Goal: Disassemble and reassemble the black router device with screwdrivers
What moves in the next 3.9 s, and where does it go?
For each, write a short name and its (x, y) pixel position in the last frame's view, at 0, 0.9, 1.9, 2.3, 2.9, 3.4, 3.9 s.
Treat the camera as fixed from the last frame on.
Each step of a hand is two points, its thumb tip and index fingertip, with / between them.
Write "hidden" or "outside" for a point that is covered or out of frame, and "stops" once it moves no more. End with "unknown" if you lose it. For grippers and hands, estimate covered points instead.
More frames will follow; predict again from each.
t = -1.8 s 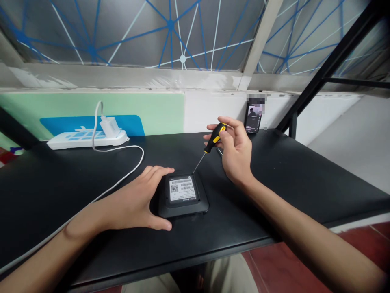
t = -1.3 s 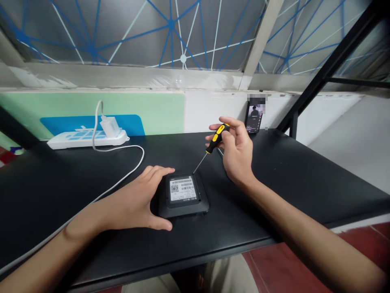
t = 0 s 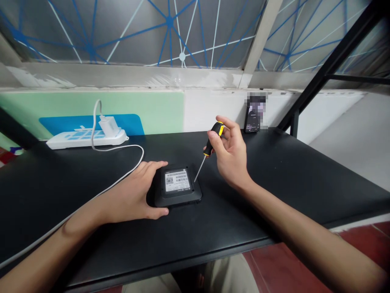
right hand: (209, 134)/(215, 119) (206, 141)/(210, 123) (217, 130)/(211, 123) (212, 132)/(211, 125) (211, 133)/(210, 125) (211, 133)/(210, 125) (207, 137)/(211, 125)

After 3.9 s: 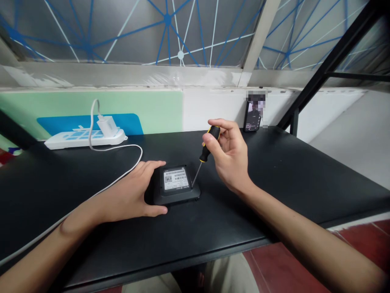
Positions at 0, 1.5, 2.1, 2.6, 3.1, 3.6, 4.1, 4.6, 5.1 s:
black and yellow screwdriver: (205, 152) (185, 159) (187, 155) (188, 156) (189, 155) (189, 155) (187, 155) (188, 154) (200, 145)
left hand: (166, 209)/(166, 165) (173, 212)/(173, 169) (173, 211)/(173, 168) (173, 210)/(172, 168) (173, 210)/(173, 167) (172, 211)/(173, 169) (173, 210)/(175, 168) (172, 211)/(173, 168) (169, 208)/(171, 168)
right hand: (205, 136)/(209, 123) (191, 147)/(198, 132) (196, 146)/(194, 128) (194, 148)/(194, 129) (196, 146)/(195, 129) (198, 143)/(195, 129) (197, 144)/(194, 127) (196, 141)/(196, 128) (202, 133)/(210, 116)

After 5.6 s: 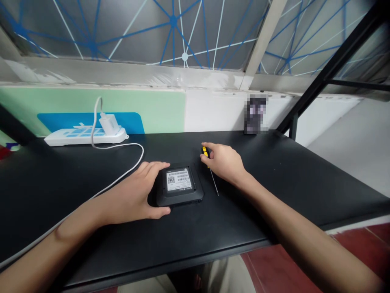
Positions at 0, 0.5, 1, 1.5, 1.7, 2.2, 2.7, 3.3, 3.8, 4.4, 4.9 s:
green and black screwdriver: (242, 177) (242, 177) (240, 132) (219, 130) (222, 132) (222, 134) (219, 137) (220, 141) (236, 175) (223, 131) (221, 138)
right hand: (205, 155)/(203, 145) (222, 161)/(235, 156) (242, 144)/(249, 143) (227, 128)/(225, 125) (233, 132)/(233, 124) (234, 135)/(233, 125) (232, 138)/(231, 126) (231, 155)/(233, 132) (252, 178)/(251, 172) (231, 129)/(235, 116) (232, 137)/(234, 124)

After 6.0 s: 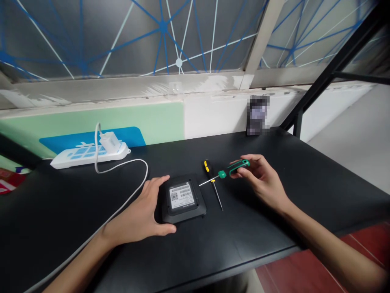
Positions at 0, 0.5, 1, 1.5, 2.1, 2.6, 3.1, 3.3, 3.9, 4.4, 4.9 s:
green and black screwdriver: (227, 173) (245, 157) (232, 172) stops
left hand: (171, 226)/(169, 178) (172, 224)/(170, 178) (172, 224)/(170, 180) (179, 225)/(172, 179) (177, 227)/(172, 178) (175, 228)/(175, 182) (174, 230)/(171, 182) stops
right hand: (239, 169)/(242, 160) (247, 164)/(260, 167) (232, 180)/(238, 180) (195, 183)/(196, 177) (181, 178)/(193, 178) (177, 168)/(192, 176) (182, 172)/(190, 177) (182, 188)/(184, 174) (200, 230)/(184, 172) (196, 228)/(183, 172) (198, 227)/(183, 172)

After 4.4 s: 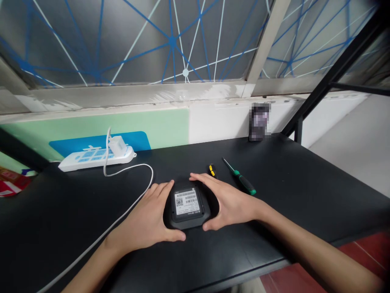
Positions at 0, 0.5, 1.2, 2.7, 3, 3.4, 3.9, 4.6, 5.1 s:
black router cover with white label: (188, 205) (188, 206) (189, 205) (196, 184) (196, 185) (197, 187) (196, 186) (193, 178) (190, 174)
right hand: (205, 232)/(190, 175) (206, 232)/(190, 176) (206, 231)/(191, 173) (209, 206)/(200, 157) (208, 206)/(200, 157) (209, 213)/(199, 160) (207, 214)/(205, 152) (194, 214)/(198, 147) (197, 208)/(202, 144)

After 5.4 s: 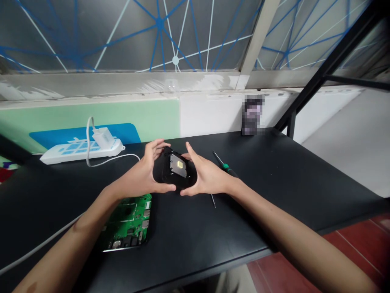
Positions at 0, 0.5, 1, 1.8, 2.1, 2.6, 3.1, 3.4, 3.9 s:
black router cover with white label: (178, 168) (177, 170) (178, 171) (178, 174) (180, 188) (180, 203) (182, 212) (181, 209) (180, 195)
left hand: (176, 188)/(167, 140) (171, 190)/(164, 147) (171, 189)/(166, 148) (170, 195)/(169, 151) (172, 216)/(172, 165) (173, 237)/(176, 182) (172, 249)/(178, 188) (173, 242)/(175, 187) (172, 222)/(170, 176)
right hand: (182, 197)/(188, 139) (185, 193)/(187, 139) (185, 193)/(188, 140) (186, 198)/(185, 142) (192, 218)/(183, 153) (193, 234)/(179, 169) (196, 247)/(179, 172) (192, 242)/(179, 173) (190, 223)/(183, 164)

